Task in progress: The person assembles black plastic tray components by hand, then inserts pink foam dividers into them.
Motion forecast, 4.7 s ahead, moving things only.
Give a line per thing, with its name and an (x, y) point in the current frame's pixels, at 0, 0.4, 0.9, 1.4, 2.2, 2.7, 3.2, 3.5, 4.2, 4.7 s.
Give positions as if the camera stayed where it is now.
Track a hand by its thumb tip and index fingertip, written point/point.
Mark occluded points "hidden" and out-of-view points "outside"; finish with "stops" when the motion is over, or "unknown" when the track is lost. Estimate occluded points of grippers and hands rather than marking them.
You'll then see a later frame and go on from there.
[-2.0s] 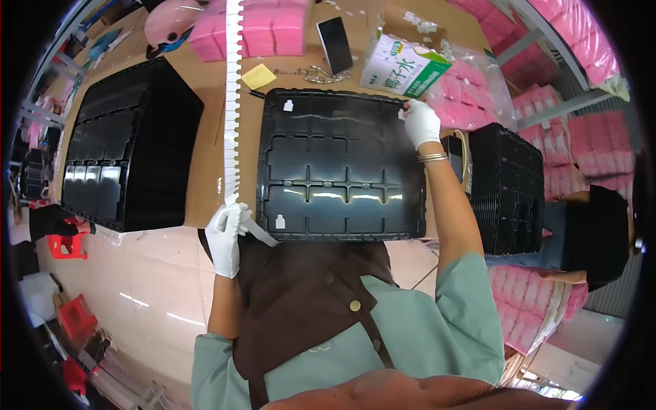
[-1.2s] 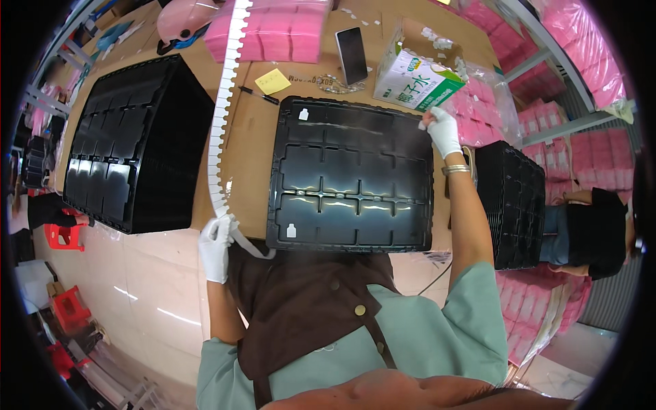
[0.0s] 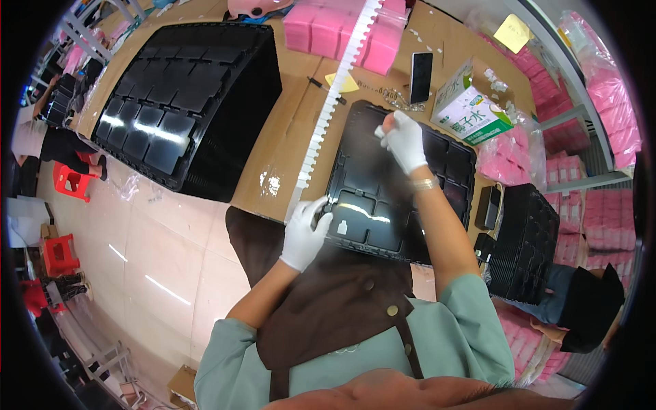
pink foam divider sheet: hidden hidden hidden hidden (506, 155) (512, 150) (464, 182) (416, 187) (409, 188) (405, 187)
small white adhesive tab: (342, 228) (346, 236) (348, 223) (497, 85) hidden hidden hidden hidden hidden hidden
left hand: (329, 217)/(324, 199) (331, 212)/(324, 193) (330, 209)/(324, 192) (319, 211)/(314, 194) (305, 198)/(301, 184) (372, 178)/(382, 181) (435, 153)/(432, 157) (383, 161)/(382, 160) (349, 211)/(337, 169) (343, 211)/(334, 178)
right hand: (386, 130)/(384, 131) (357, 223)/(350, 224) (354, 213)/(355, 215) (495, 83)/(496, 86) (496, 164)/(496, 159) (534, 160)/(530, 160) (437, 205)/(439, 198) (456, 219)/(461, 220) (446, 228)/(452, 225) (448, 225)/(453, 225)

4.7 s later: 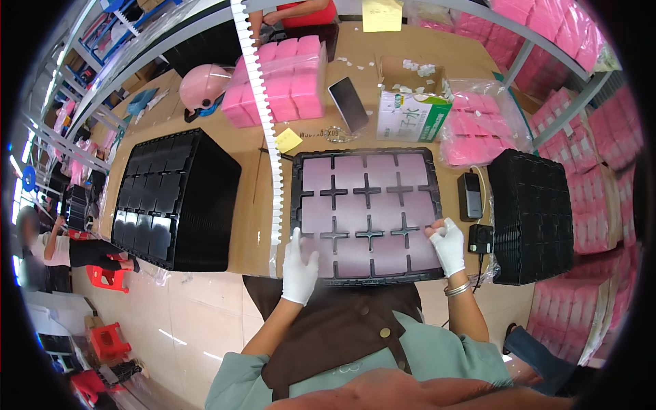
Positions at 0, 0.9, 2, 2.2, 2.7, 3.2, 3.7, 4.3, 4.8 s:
black plastic tray: (366, 213) (366, 213) (366, 213) (366, 213) (365, 216) (161, 179) (155, 191) (153, 199) (153, 199)
pink foam divider sheet: (367, 213) (367, 215) (367, 215) (367, 215) (365, 216) (161, 181) hidden hidden hidden
long strip of white adhesive tabs: (266, 123) (266, 123) (266, 123) (266, 123) (266, 123) (266, 123) (266, 123) (266, 123) (275, 145)
left hand: (315, 254)/(295, 229) (347, 198)/(330, 170) (303, 285)/(310, 270) (317, 284)/(320, 271) (306, 260)/(288, 240) (124, 313)/(122, 291) (178, 233)/(174, 221) (178, 241)/(170, 223) (282, 209)/(272, 199)
right hand: (427, 232)/(433, 230) (393, 183)/(416, 158) (427, 279)/(426, 267) (422, 269)/(422, 256) (428, 254)/(443, 242) (413, 258)/(438, 204) (347, 276)/(344, 267) (348, 278)/(347, 271) (347, 263)/(342, 251)

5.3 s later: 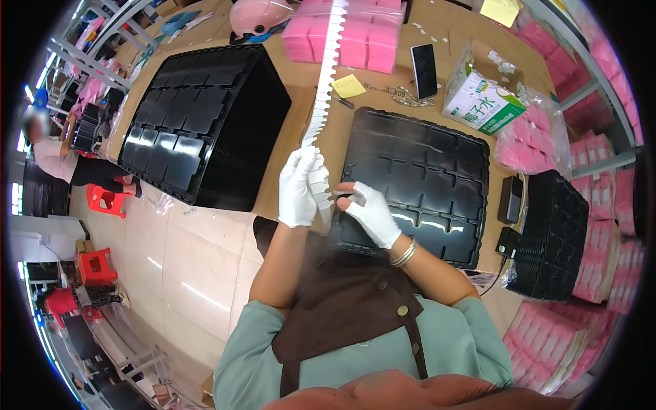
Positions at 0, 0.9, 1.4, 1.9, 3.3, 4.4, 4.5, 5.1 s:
long strip of white adhesive tabs: (322, 102) (304, 107) (306, 111) (320, 116) (333, 105) (329, 102) (330, 102) (349, 105)
small white adhesive tab: hidden hidden hidden (351, 209) (350, 230) stops
left hand: (309, 152)/(314, 153) (302, 178)/(308, 178) (308, 181)/(311, 178) (310, 178)/(317, 177) (335, 180)/(339, 178) (326, 181)/(333, 180) (329, 181)/(336, 181) (336, 184)/(342, 185)
right hand: (339, 203)/(338, 191) (377, 119)/(378, 116) (330, 198)/(331, 192) (353, 209)/(355, 204) (476, 152)/(478, 148) (472, 238)/(472, 236) (469, 243)/(469, 241) (468, 251)/(468, 252)

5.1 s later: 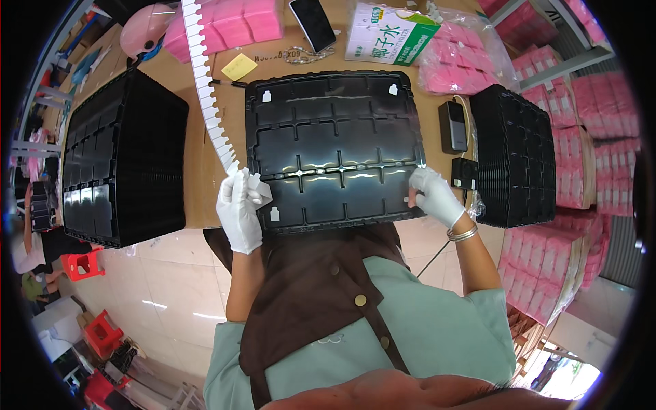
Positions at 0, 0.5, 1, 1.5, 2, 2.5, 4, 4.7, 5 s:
long strip of white adhesive tabs: (206, 94) (195, 95) (193, 94) (198, 92) (190, 97) (178, 108) (196, 118) (209, 46) (209, 46)
small white adhesive tab: (275, 213) (275, 213) (275, 213) (275, 213) (275, 213) (275, 213) (276, 214) outside hidden
small white adhesive tab: (393, 89) (393, 89) (395, 91) (393, 90) (291, 99) hidden hidden hidden hidden
left hand: (240, 175)/(247, 173) (238, 176)/(246, 173) (241, 180)/(249, 178) (246, 179)/(254, 177) (241, 181)/(250, 180) (237, 191)/(245, 188) (230, 192)/(222, 185) (220, 211)/(205, 198) (214, 207)/(201, 195)
right hand: (418, 196)/(417, 196) (413, 118)/(410, 118) (399, 88)/(398, 87) (400, 84)/(399, 83) (297, 88)/(294, 87) (276, 90)/(277, 90) (290, 204)/(288, 206) outside (448, 69)/(446, 66)

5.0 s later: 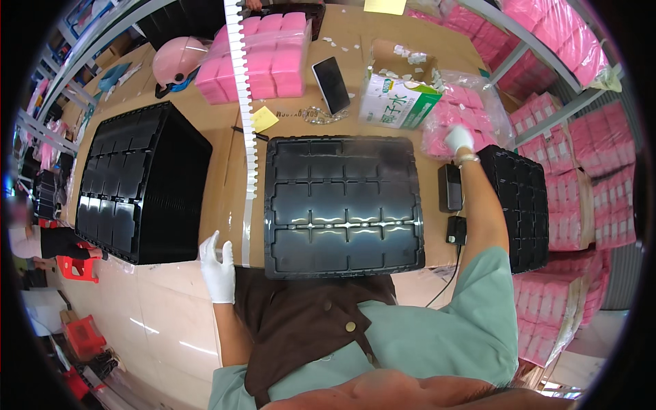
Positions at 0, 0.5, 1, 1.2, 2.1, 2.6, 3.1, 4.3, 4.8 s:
pink foam divider sheet: (456, 118) (450, 123) (353, 200) (350, 200) (348, 205) (349, 204) (344, 205) stops
left hand: (228, 245)/(217, 232) (312, 224)/(334, 224) (303, 197)/(308, 197) (304, 195)/(310, 196) (284, 195)/(288, 202) (285, 199)/(285, 209) (279, 201)/(278, 213) (304, 180)/(291, 161) (302, 219)/(294, 191)
right hand: (450, 132)/(448, 129) (448, 147)/(441, 144) (413, 203)/(422, 191) (409, 186)/(419, 176) (409, 211)/(414, 224) (405, 212)/(413, 217) (400, 224)/(412, 216) (377, 193)/(396, 165) (393, 218)/(399, 190)

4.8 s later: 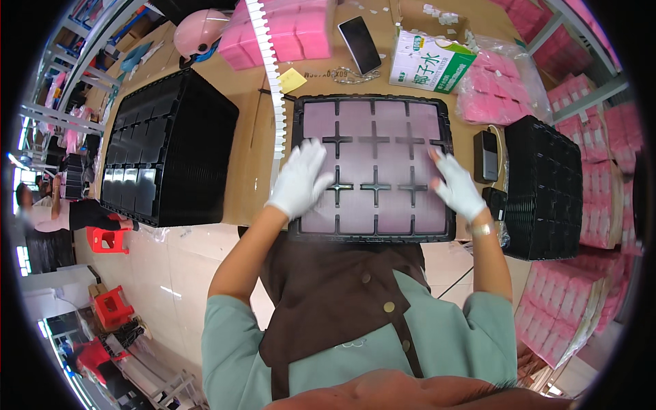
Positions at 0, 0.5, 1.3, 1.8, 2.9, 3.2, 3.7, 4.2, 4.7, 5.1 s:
black plastic tray: (372, 166) (372, 166) (372, 166) (372, 164) (133, 150) (132, 155) stops
long strip of white adhesive tabs: (275, 84) (275, 84) (275, 84) (275, 84) (275, 84) (275, 84) (299, 71) (228, 100) (228, 103) (207, 108)
left hand: (330, 181)/(323, 152) (313, 244)/(321, 228) (312, 237)/(312, 225) (289, 203)/(287, 200) (163, 181)/(161, 174) (172, 180)/(166, 165) (287, 140)/(282, 141) (263, 152)/(266, 153) (257, 159)/(262, 155) (246, 172)/(251, 169)
right hand: (426, 184)/(433, 154) (435, 238)/(435, 222) (443, 231)/(448, 220) (464, 193)/(466, 199) (359, 222)/(358, 219) (368, 215)/(368, 212) (347, 201)/(347, 198) (282, 174)/(284, 169) (293, 165)/(296, 163) (326, 106)/(326, 101)

